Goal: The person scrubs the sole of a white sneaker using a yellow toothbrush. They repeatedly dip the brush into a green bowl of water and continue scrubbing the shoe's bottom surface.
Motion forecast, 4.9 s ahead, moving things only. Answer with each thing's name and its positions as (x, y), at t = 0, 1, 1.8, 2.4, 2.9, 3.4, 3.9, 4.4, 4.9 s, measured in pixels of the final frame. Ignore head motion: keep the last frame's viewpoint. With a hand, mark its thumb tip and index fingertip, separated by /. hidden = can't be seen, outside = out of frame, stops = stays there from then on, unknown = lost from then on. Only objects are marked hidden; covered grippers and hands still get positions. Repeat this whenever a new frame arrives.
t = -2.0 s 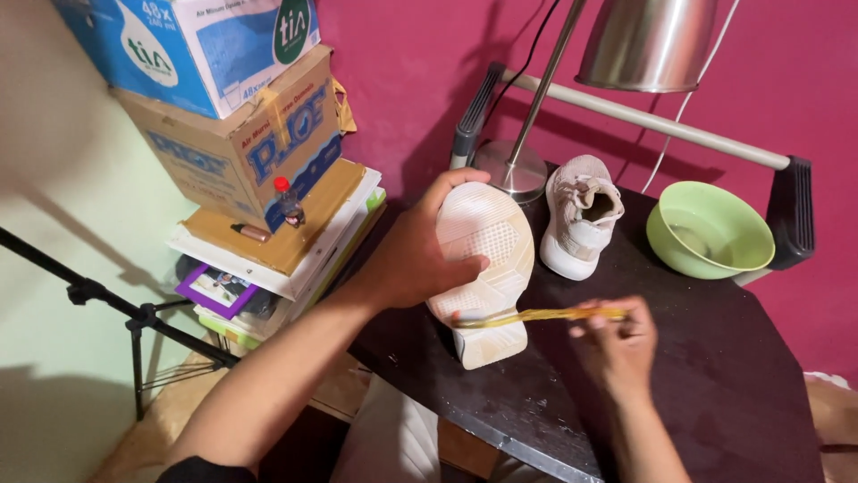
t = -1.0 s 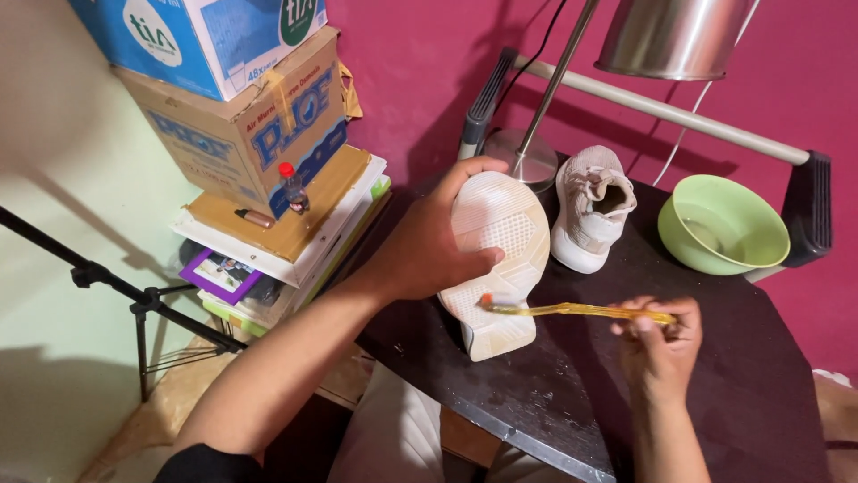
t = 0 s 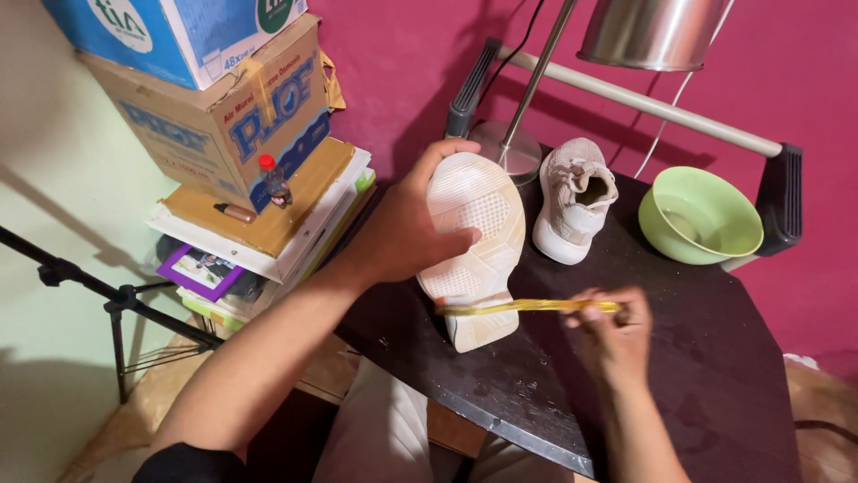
white sneaker: (475, 248) (471, 249) (471, 250) (469, 248) (474, 244) (483, 245) (498, 253) (513, 259) (519, 262)
yellow toothbrush: (530, 305) (562, 315) (562, 281) (543, 286) (519, 292) (539, 268) (527, 284) (574, 255) (572, 256)
left hand: (478, 235)/(476, 145) (475, 236)/(472, 147) (473, 239)/(470, 151) (475, 230)/(469, 146) (460, 162)/(473, 134) (492, 192)/(502, 132) (506, 202)/(521, 139) (524, 214)/(540, 147) (531, 218)/(547, 152)
right hand: (586, 305)/(600, 299) (627, 306)/(635, 295) (622, 285)/(620, 278) (592, 305)/(598, 304) (549, 313)/(538, 304) (569, 294)/(556, 286) (556, 299)/(545, 292) (601, 288)/(587, 278) (599, 290)/(577, 286)

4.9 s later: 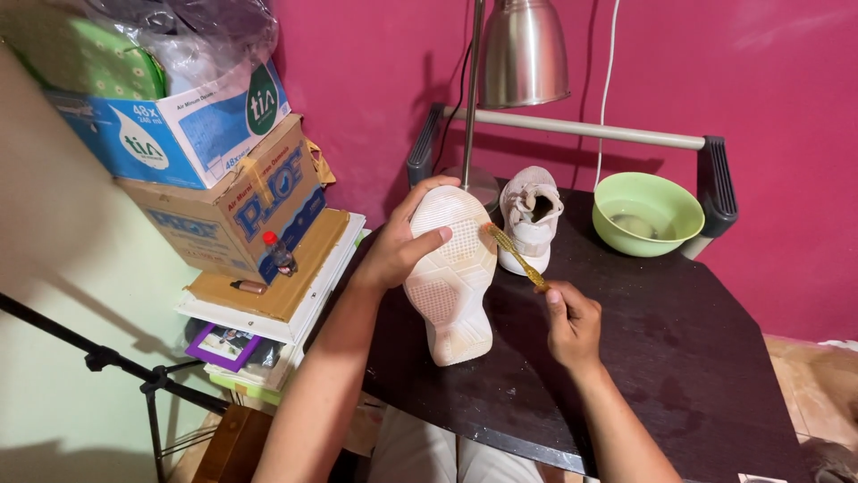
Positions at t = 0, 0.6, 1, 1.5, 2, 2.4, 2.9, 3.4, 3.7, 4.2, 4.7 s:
yellow toothbrush: (526, 267) (525, 266) (542, 253) (518, 279) (526, 257) (525, 265) (529, 259) (527, 262) (531, 260) (535, 257) (510, 276)
left hand: (450, 235)/(456, 183) (444, 236)/(446, 186) (459, 240)/(464, 188) (462, 239)/(468, 188) (428, 204)/(461, 179) (434, 207)/(461, 179) (442, 209)/(464, 180) (451, 216)/(469, 184) (461, 216)/(479, 185) (433, 200)/(473, 179) (419, 190)/(479, 178)
right hand: (555, 292)/(537, 293) (551, 288)/(533, 289) (564, 277)/(543, 283) (544, 297)/(530, 297) (556, 284)/(539, 278) (551, 286)/(534, 283) (555, 282)/(538, 282) (553, 284)/(535, 283) (557, 284)/(539, 284) (564, 280)/(545, 275) (543, 299)/(532, 286)

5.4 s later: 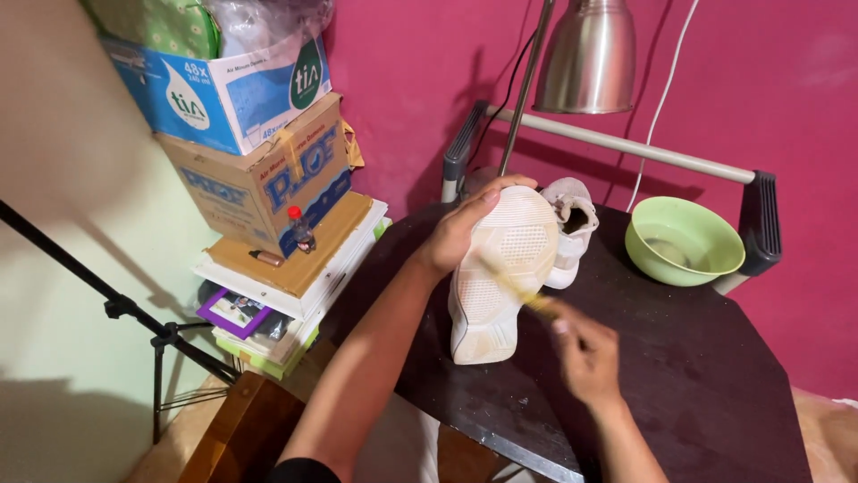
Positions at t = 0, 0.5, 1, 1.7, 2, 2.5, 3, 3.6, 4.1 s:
white sneaker: (499, 272) (505, 274) (509, 274) (497, 267) (481, 264) (478, 262) (473, 260) (474, 257) (479, 256)
yellow toothbrush: (530, 297) (552, 286) (540, 292) (560, 284) (544, 280) (525, 286) (521, 308) (553, 278) (537, 310)
left hand: (498, 195)/(532, 185) (505, 196)/(541, 188) (512, 198)/(549, 192) (491, 185)/(526, 170) (469, 173)/(502, 162) (467, 174)/(496, 159) (456, 175)/(485, 160) (461, 168)/(487, 156) (472, 162)/(495, 157)
right hand: (559, 323)/(546, 306) (575, 317)/(565, 297) (567, 321)/(558, 300) (581, 303)/(570, 289) (571, 304)/(561, 289) (553, 306)/(542, 297) (551, 317)/(537, 309) (585, 299)/(572, 289) (566, 315)/(557, 310)

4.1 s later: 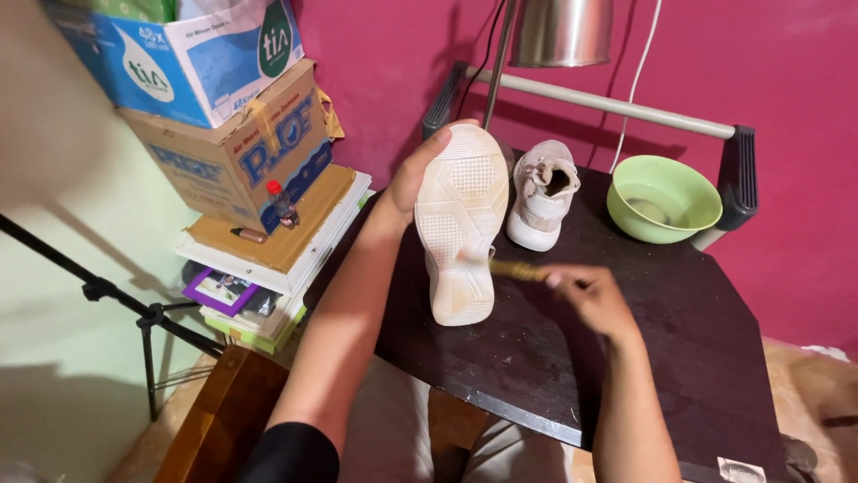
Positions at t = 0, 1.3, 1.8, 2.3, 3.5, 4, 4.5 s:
yellow toothbrush: (520, 272) (517, 280) (541, 284) (527, 296) (534, 256) (535, 248) (529, 266)
left hand: (449, 124)/(473, 119) (444, 126)/(466, 121) (430, 125)/(456, 122) (453, 132)/(471, 118) (456, 137)/(475, 119) stops
right hand: (548, 277)/(539, 271) (551, 284)/(543, 276) (574, 286)/(565, 282) (556, 299)/(550, 290) (556, 266)/(549, 258) (560, 262)/(552, 254) (550, 275)/(544, 269)

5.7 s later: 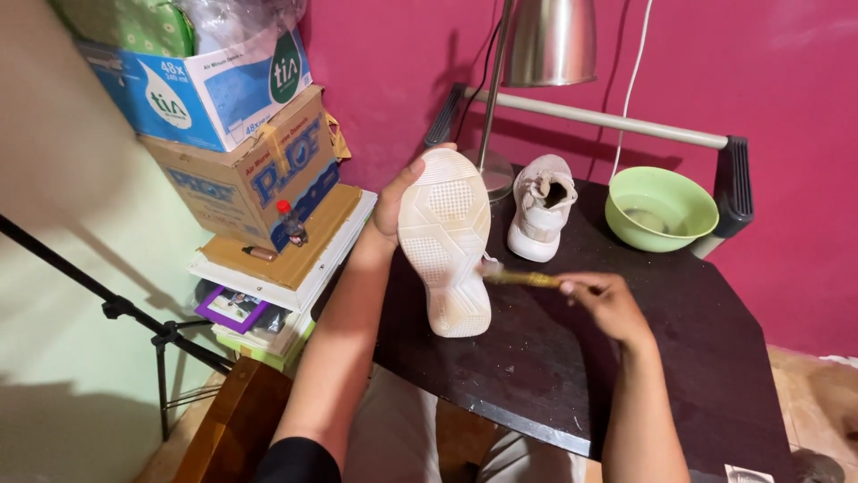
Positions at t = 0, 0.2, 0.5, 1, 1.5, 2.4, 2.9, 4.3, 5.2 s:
white sneaker: (446, 240) (446, 240) (453, 240) (462, 241) (464, 241) (470, 248) stops
yellow toothbrush: (536, 279) (529, 286) (525, 269) (524, 267) (508, 278) (551, 252) (533, 257) (512, 279) (506, 283)
left hand: (421, 160)/(452, 141) (421, 160)/(450, 141) (433, 160)/(461, 141) (447, 161)/(466, 141) (452, 162)/(470, 141) (465, 174)/(489, 150) stops
right hand: (563, 287)/(554, 278) (559, 289)/(547, 282) (554, 280)/(546, 270) (551, 279)/(542, 273) (535, 290)/(528, 281) (571, 273)/(565, 262) (561, 276)/(554, 267) (541, 291)/(534, 282) (532, 294)/(527, 286)

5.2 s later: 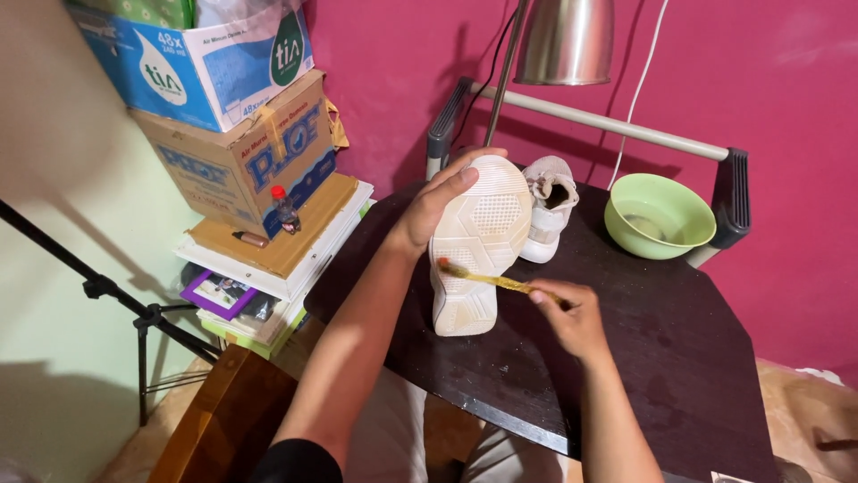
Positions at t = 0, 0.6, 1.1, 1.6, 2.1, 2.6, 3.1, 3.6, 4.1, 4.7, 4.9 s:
yellow toothbrush: (504, 282) (548, 249) (546, 251) (549, 250) (564, 249) (557, 261) (563, 289) (556, 245) (518, 267) (546, 259) (541, 266)
left hand: (474, 170)/(500, 147) (476, 173)/(501, 149) (478, 184)/(504, 157) (480, 176)/(509, 150) (485, 172)/(513, 156) (474, 173)/(503, 147) (478, 177)/(505, 150) (492, 171)/(519, 147) (473, 170)/(501, 147) stops
right hand: (530, 293)/(525, 285) (573, 274)/(564, 264) (568, 275)/(559, 265) (572, 274)/(561, 265) (582, 274)/(574, 283) (567, 272)/(582, 279) (575, 272)/(577, 298) (569, 276)/(560, 291) (537, 289)/(539, 308) (559, 283)/(549, 297) (555, 287)/(543, 293)

